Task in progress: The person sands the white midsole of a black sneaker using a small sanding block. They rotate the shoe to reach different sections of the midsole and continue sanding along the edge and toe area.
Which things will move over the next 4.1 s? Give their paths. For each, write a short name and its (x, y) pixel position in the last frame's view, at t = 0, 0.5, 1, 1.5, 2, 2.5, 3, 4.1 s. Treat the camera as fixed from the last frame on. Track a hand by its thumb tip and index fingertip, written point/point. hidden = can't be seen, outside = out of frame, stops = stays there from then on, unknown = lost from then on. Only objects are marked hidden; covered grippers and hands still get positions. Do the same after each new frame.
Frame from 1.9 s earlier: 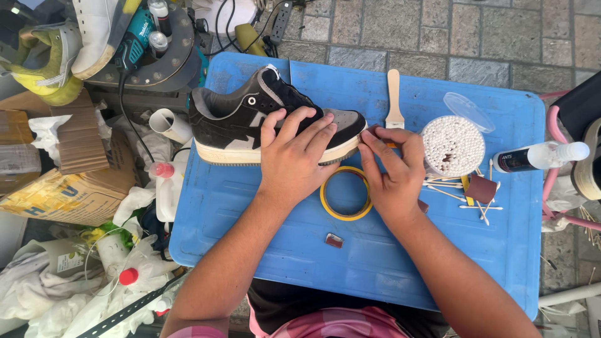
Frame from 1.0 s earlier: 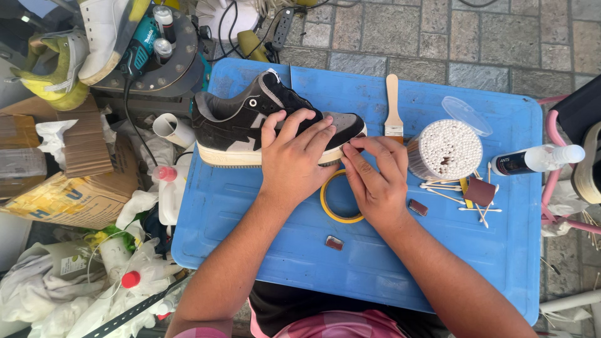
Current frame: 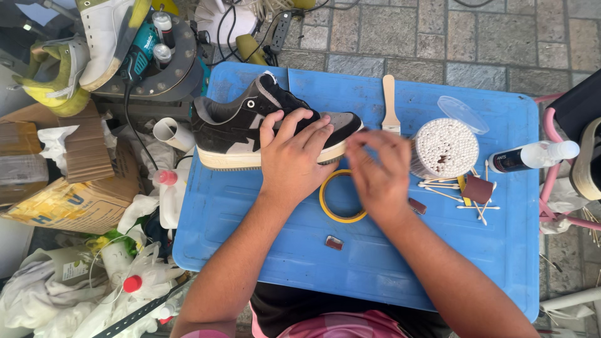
small reddish-brown sanding block: (354, 143) (361, 133) (358, 139) (362, 137) (357, 136) (353, 139) (352, 142) (356, 135)
right hand: (350, 149)/(352, 140) (354, 146)/(356, 132) (350, 153)/(355, 137) (359, 147)/(363, 134) (351, 152)/(353, 138) (346, 153)/(349, 139) (343, 154)/(344, 141) (351, 147)/(352, 134)

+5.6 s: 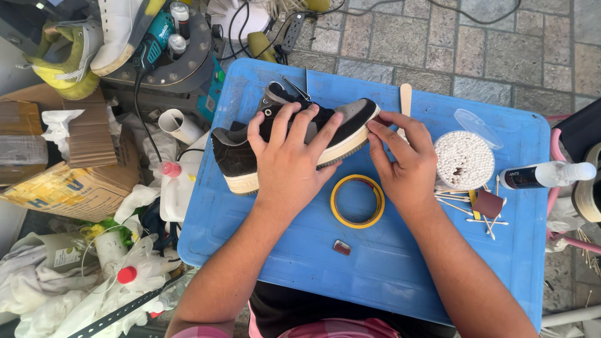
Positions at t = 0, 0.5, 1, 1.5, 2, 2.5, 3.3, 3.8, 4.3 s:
small reddish-brown sanding block: (377, 122) (370, 130) (373, 128) (356, 142) (357, 142) (355, 145) (374, 120) (355, 136) (364, 129)
right hand: (371, 138)/(372, 122) (360, 144)/(362, 132) (361, 144)/(361, 131) (349, 156)/(349, 143) (348, 155)/(348, 141) (348, 158)/(348, 141) (366, 135)/(367, 123) (353, 147)/(353, 137) (360, 140)/(362, 130)

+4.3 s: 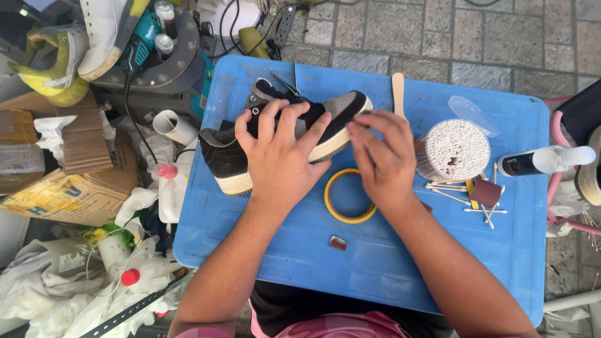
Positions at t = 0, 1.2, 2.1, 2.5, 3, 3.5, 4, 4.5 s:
black and grey sneaker with white midsole: (283, 134) (281, 134) (298, 127) (303, 132) (305, 136) (310, 137) stops
small reddish-brown sanding block: (357, 122) (368, 107) (363, 121) (365, 121) (367, 120) (365, 123) (366, 126) (351, 138)
left hand: (327, 159)/(326, 118) (328, 152)/(328, 115) (331, 157)/(319, 123) (326, 140)/(310, 123) (326, 138)/(306, 114) (325, 139)/(314, 120) stops
right hand: (354, 133)/(355, 123) (367, 117)/(367, 107) (356, 135)/(360, 123) (359, 134)/(362, 122) (358, 136)/(361, 122) (355, 143)/(358, 129) (353, 144)/(356, 130) (339, 158)/(341, 143)

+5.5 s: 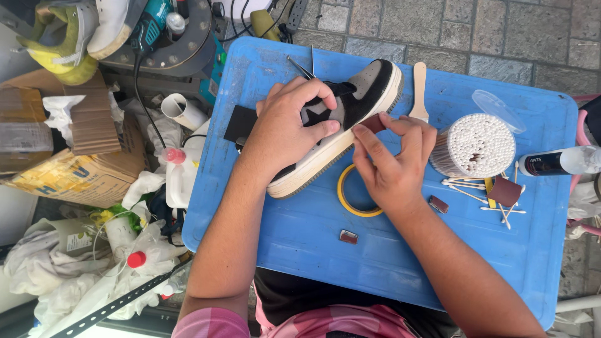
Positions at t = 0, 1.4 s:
small reddish-brown sanding block: (372, 125) (363, 138)

